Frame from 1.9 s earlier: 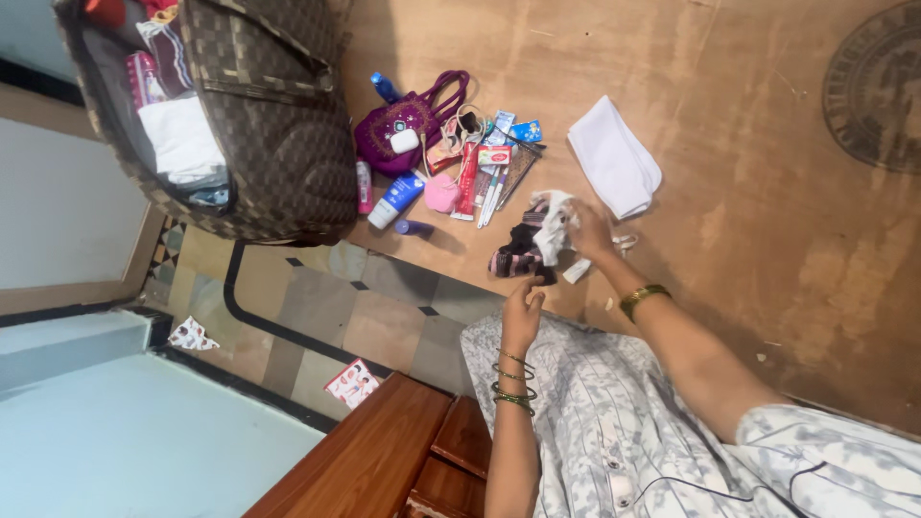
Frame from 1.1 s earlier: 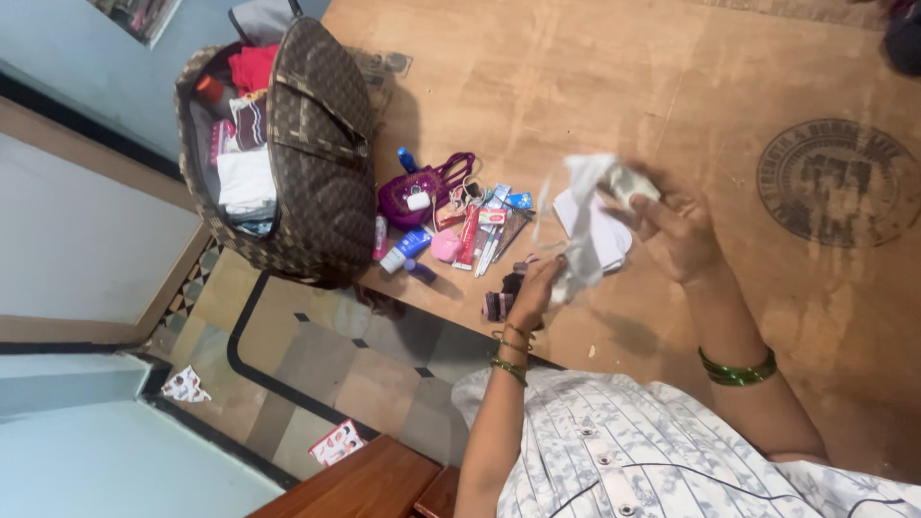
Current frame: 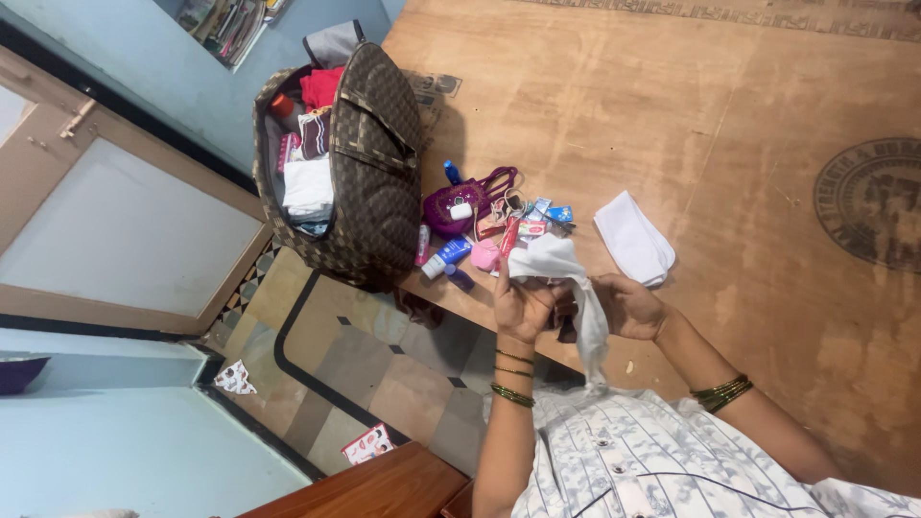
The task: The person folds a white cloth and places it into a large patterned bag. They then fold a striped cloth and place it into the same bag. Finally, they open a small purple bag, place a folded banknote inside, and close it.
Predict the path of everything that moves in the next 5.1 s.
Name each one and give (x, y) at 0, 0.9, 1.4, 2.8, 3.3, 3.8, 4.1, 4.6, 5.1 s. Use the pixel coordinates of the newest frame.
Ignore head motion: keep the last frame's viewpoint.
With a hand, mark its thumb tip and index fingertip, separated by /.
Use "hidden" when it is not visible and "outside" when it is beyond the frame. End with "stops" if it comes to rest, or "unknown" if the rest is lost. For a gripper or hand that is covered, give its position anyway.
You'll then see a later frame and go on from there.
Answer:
crumpled off-white cloth: (564, 276) (580, 282) (577, 273) (575, 285) (577, 268) (559, 271) (568, 254) (532, 279) (546, 284)
left hand: (500, 262)/(533, 244) (567, 275)/(566, 247) (567, 257)/(557, 245) (541, 295)/(530, 241) (539, 265)/(553, 263) (553, 267)/(552, 251) (534, 260)/(521, 253) (508, 274)/(522, 263) (509, 284)/(522, 274)
right hand: (595, 281)/(564, 294) (588, 271)/(585, 263) (588, 273)/(594, 257) (591, 263)/(572, 263) (596, 251)/(573, 247) (574, 274)/(567, 254) (573, 259)/(570, 251) (578, 282)/(564, 270) (611, 238)/(572, 241)

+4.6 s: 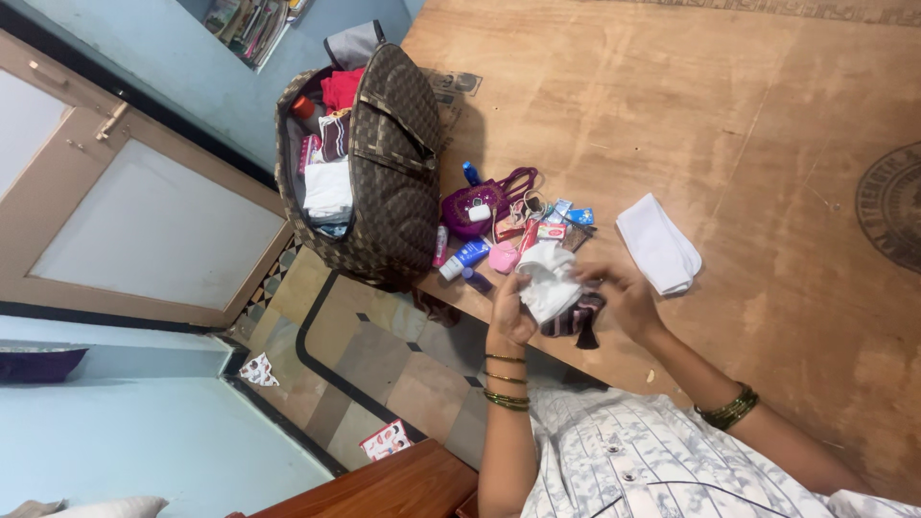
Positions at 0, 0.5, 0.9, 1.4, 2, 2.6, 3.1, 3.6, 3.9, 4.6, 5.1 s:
crumpled off-white cloth: (550, 282) (564, 287) (559, 286) (560, 276) (521, 286) (401, 315) (333, 314) (306, 275) (297, 229) (294, 179) (279, 151)
left hand: (526, 277)/(539, 265) (527, 287)/(540, 276) (527, 288)/(541, 271) (561, 283)/(549, 258) (517, 291)/(511, 271) (429, 310)/(422, 294) (360, 303)/(372, 291) (323, 276)/(327, 266) (320, 234)/(317, 225) (316, 188)/(320, 186) (308, 166)/(315, 161)
right hand: (596, 285)/(583, 273) (631, 241)/(591, 244) (605, 252)/(576, 230) (592, 267)/(565, 236) (537, 284)/(525, 249) (437, 297)/(415, 283) (378, 329)/(346, 325) (353, 260)/(347, 236) (334, 224)/(336, 219) (324, 181)/(334, 168) (371, 146)/(392, 126)

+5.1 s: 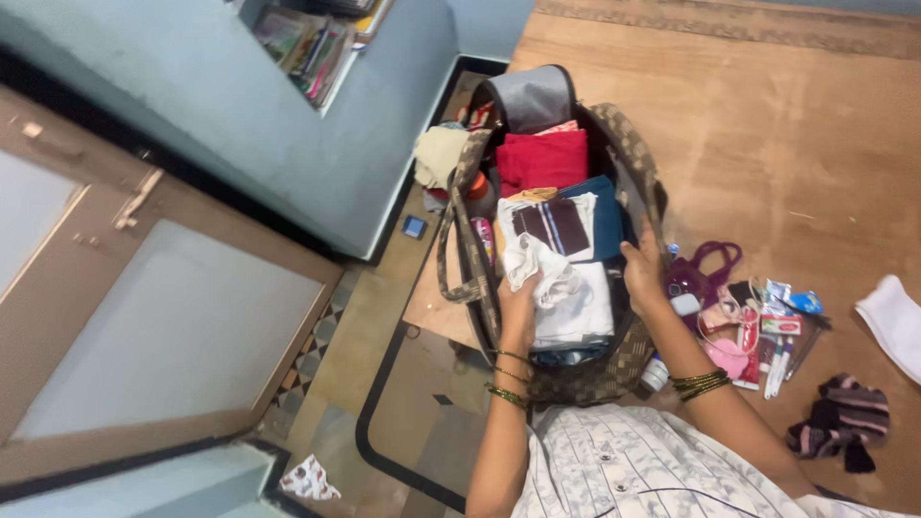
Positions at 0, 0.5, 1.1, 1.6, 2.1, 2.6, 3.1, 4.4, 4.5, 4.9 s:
crumpled off-white cloth: (540, 268) (617, 210) (607, 152) (593, 162) (594, 164) hidden hidden hidden hidden hidden
left hand: (539, 274)/(534, 263) (614, 225)/(603, 200) (597, 233)/(579, 198) (593, 232)/(574, 195) (591, 279)/(575, 237) (653, 352)/(631, 313) (697, 445)/(672, 406) outside (915, 419)/(904, 394) (918, 407)/(908, 384)
right hand: (621, 244)/(640, 215) (624, 219)/(638, 210) (602, 195)/(602, 159) (586, 184)/(604, 157) (593, 276)/(597, 251) (643, 335)/(623, 313) (708, 409)/(688, 392) (907, 400)/(902, 398) (896, 395)/(900, 401) (883, 374)/(890, 382)

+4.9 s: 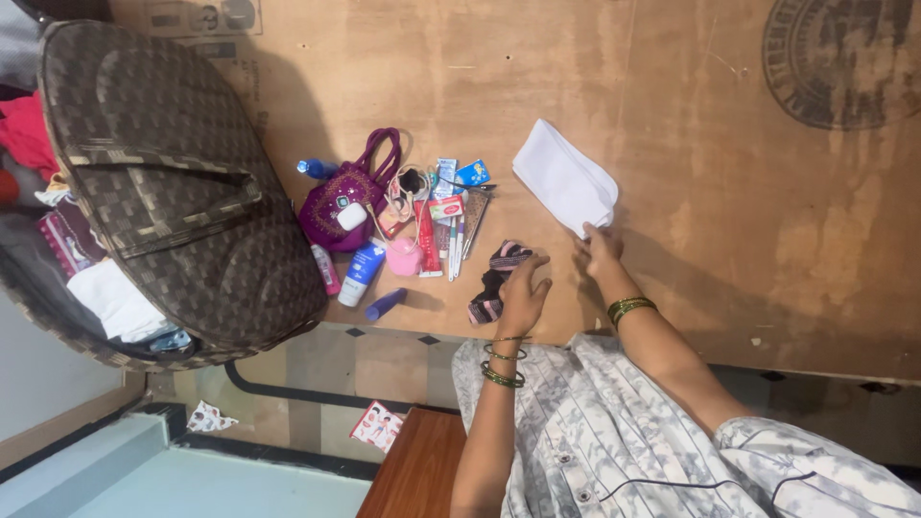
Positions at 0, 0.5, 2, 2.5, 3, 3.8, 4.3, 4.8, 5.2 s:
long flat white cloth: (566, 178) (568, 180) (553, 193) (543, 299) (599, 452) (521, 432) (534, 456) (501, 452) (501, 479)
left hand: (548, 283)/(544, 260) (543, 282)/(536, 259) (517, 308)/(510, 288) (527, 310)/(526, 299) (460, 335)/(484, 296) (526, 400)/(512, 358) (522, 403)/(520, 368) (523, 397)/(522, 380) (528, 422)/(530, 400)
right hand: (583, 224)/(593, 228) (581, 212)/(603, 206) (541, 204)/(551, 207) (570, 255)/(560, 253) (694, 479)/(682, 450) (570, 387)/(562, 352) (561, 430)/(525, 392) (535, 426)/(514, 389) (530, 413)/(519, 392)

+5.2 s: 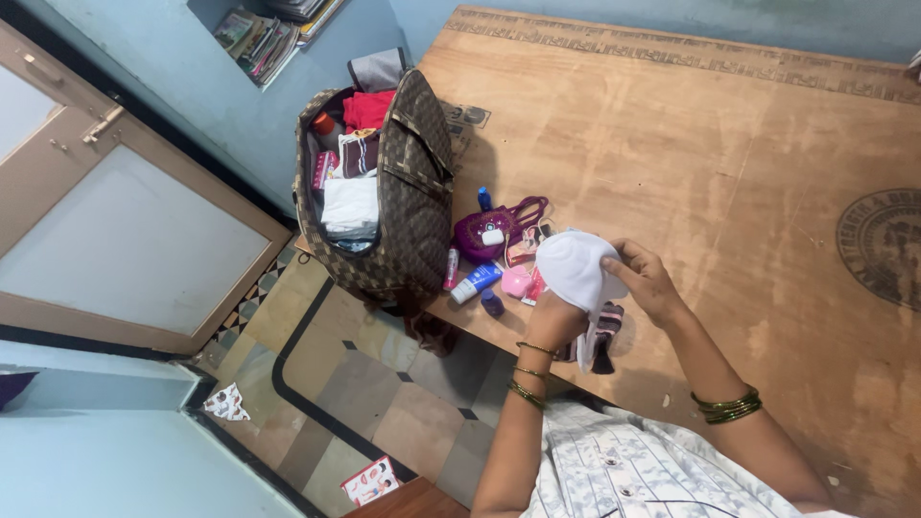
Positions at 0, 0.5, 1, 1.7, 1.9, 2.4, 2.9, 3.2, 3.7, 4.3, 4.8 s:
long flat white cloth: (580, 273) (571, 263) (557, 285) (590, 271) (592, 275) (525, 241) (523, 291) (547, 280) (550, 241) (454, 237) (395, 272)
left hand: (585, 311)/(595, 288) (546, 260)/(564, 248) (505, 253)/(536, 235) (580, 290)/(572, 272) (580, 281)/(569, 268) (514, 265)/(558, 250) (514, 266)/(527, 251) (522, 264)/(527, 259) (536, 263)/(517, 246) (427, 239)/(420, 232) (375, 260)/(380, 248)
right hand: (605, 261)/(599, 255) (608, 248)/(602, 228) (581, 312)/(575, 290) (603, 281)/(600, 260) (607, 264)/(610, 238) (554, 326)/(525, 303) (537, 327)/(524, 303) (565, 245)/(573, 236) (563, 243)/(554, 213) (472, 276)/(459, 248) (384, 274)/(394, 253)

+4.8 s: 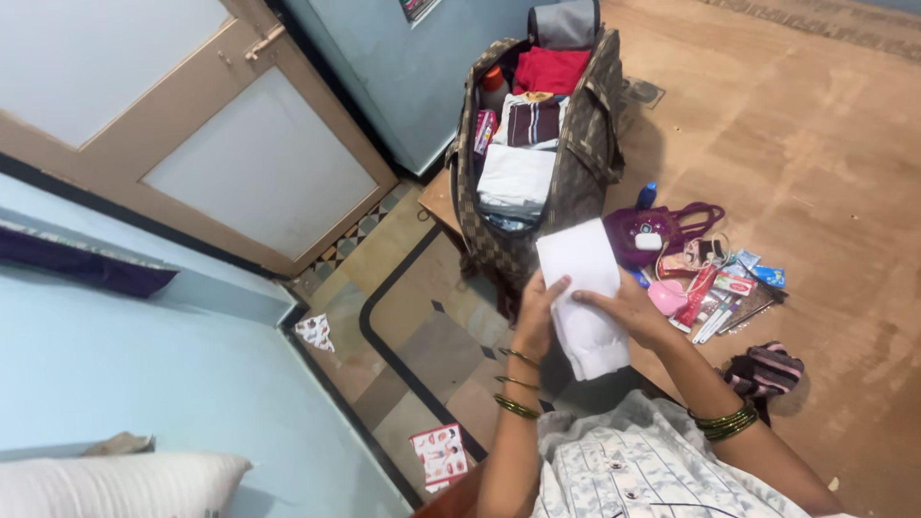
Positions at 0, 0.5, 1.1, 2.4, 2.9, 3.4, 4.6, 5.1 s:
long flat white cloth: (583, 295) (513, 232) (493, 168) (576, 151) (567, 169) (545, 147) (523, 154) (525, 155)
left hand: (565, 277)/(567, 262) (509, 227)/(499, 203) (489, 168)/(481, 143) (574, 165)/(580, 133) (577, 145)/(596, 156) (559, 120)/(573, 128) (529, 135)/(533, 99) (517, 159)/(505, 130)
right hand: (577, 297)/(582, 271) (526, 255)/(533, 220) (510, 180)/(509, 172) (609, 149)/(587, 154) (548, 160)/(583, 157) (516, 171)/(548, 139) (513, 176)/(532, 156) (518, 165)/(536, 149)

